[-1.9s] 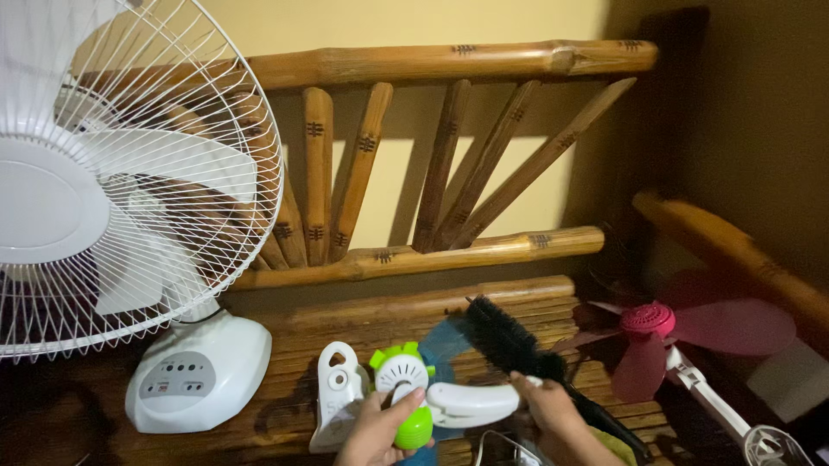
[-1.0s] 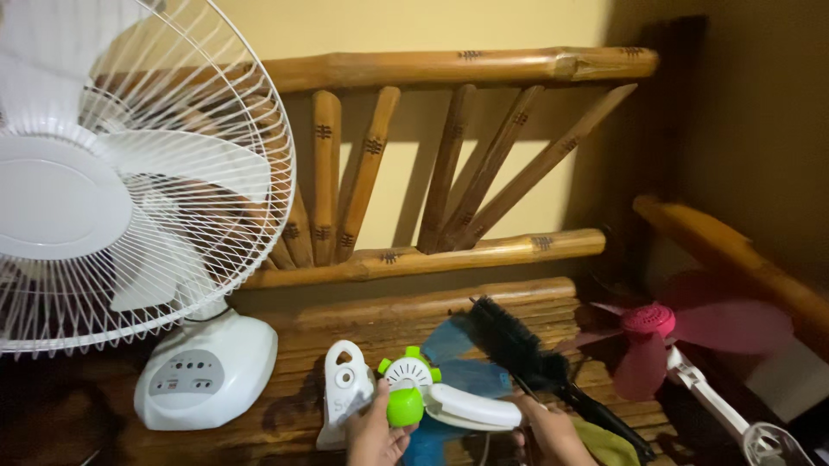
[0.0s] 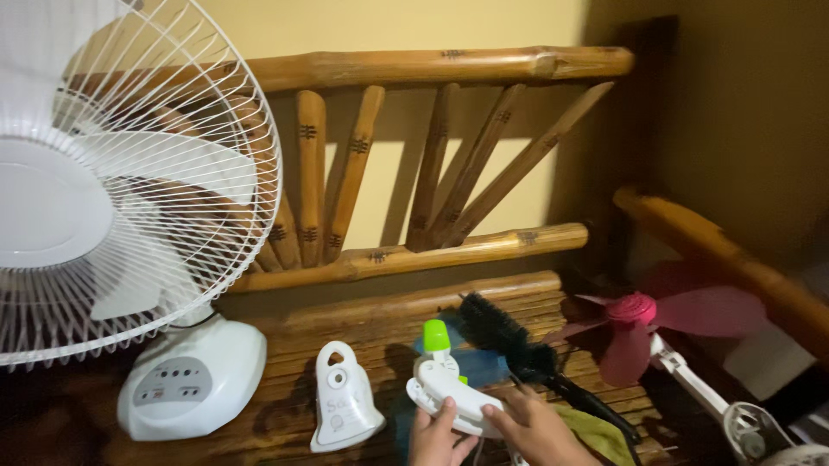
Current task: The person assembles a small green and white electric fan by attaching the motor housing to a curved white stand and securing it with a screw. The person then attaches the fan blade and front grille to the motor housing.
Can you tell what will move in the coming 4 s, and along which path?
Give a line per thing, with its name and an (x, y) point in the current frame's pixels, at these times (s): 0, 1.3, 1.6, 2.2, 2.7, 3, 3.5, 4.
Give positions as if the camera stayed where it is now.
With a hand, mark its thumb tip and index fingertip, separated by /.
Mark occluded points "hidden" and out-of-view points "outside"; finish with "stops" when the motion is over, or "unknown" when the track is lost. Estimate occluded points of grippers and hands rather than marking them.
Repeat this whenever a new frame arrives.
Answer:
curved white fan stand: (457, 400) (466, 417) (479, 419) (478, 401) (455, 398) (461, 397) (452, 394) (446, 397)
left hand: (448, 397)/(441, 383) (447, 394)/(453, 387) (443, 392)/(450, 381) (437, 380)/(444, 374) (438, 385)/(434, 375) (455, 398)/(437, 374) (452, 404)/(444, 376) (425, 388)/(437, 380)
right hand: (488, 411)/(497, 396) (483, 425)/(476, 412) (498, 403)/(495, 405) (479, 421)/(480, 403) (471, 440)/(473, 416) (471, 433)/(472, 437) (460, 421)/(467, 380) (455, 435)/(456, 387)

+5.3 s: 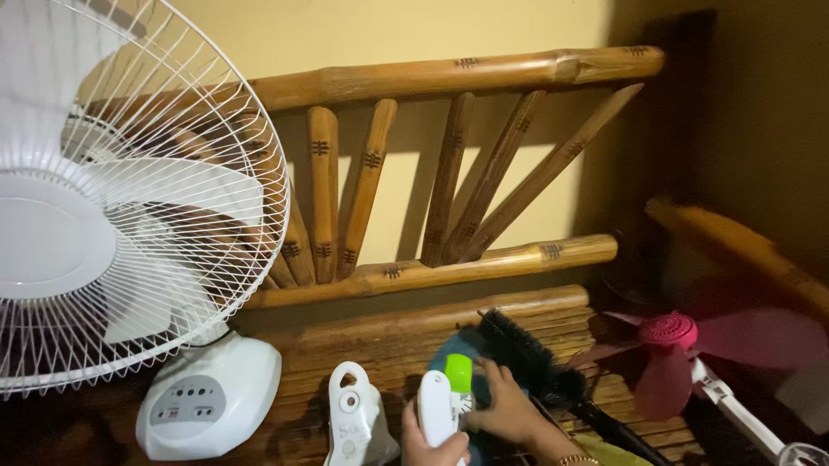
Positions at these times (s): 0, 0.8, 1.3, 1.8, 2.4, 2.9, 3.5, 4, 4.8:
green and white fan motor housing: (460, 388) (457, 361) (534, 329) (556, 325) (548, 333) (538, 337) (527, 342) (519, 348) (517, 352)
curved white fan stand: (437, 418) (427, 395) (444, 395) (451, 396) (460, 404) (460, 414) (462, 391) (458, 421) (457, 426)
left hand: (457, 432)/(430, 389) (447, 391)/(409, 345) (474, 419)/(446, 342) (470, 425)/(454, 344) (473, 404)/(459, 334) (481, 395)/(464, 350) (489, 387)/(469, 363) (475, 385)/(478, 368) (452, 369)/(474, 380)
right hand: (469, 417)/(478, 360) (453, 404)/(473, 349) (521, 381)/(558, 312) (542, 370)/(599, 300) (532, 377)/(593, 306) (531, 381)/(586, 308) (518, 386)/(570, 317) (519, 392)/(560, 313) (512, 394)/(553, 318)

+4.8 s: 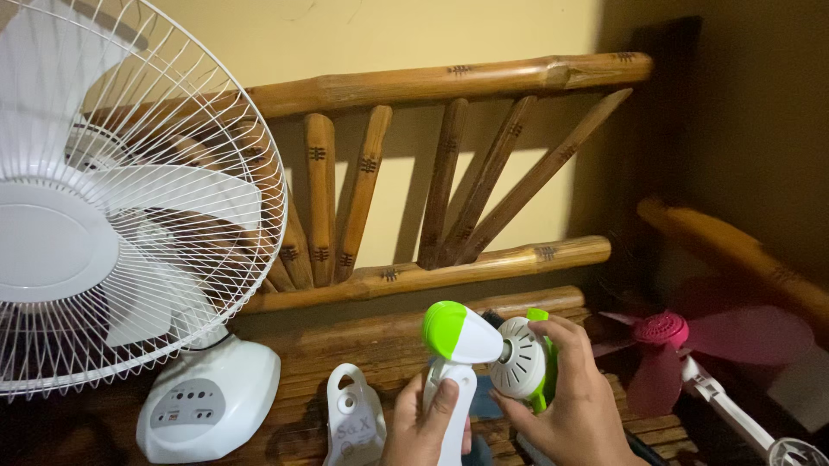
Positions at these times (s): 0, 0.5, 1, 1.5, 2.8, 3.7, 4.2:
green and white fan motor housing: (496, 347) (494, 347) (495, 350) (493, 353) (489, 351) (416, 345) (423, 356)
curved white fan stand: (449, 425) (449, 427) (449, 430) (447, 434) (449, 433) (408, 432) (425, 430)
left hand: (443, 369)/(466, 380) (420, 368)/(456, 381) (472, 397)/(462, 384) (461, 391)/(460, 370) (446, 383)/(452, 374) (355, 359)/(377, 361) (372, 368)/(391, 366)
right hand: (501, 392)/(538, 317) (500, 394)/(538, 320) (502, 396)/(539, 320) (503, 399)/(536, 318) (497, 399)/(527, 317) (455, 455)/(443, 420) (472, 444)/(465, 423)

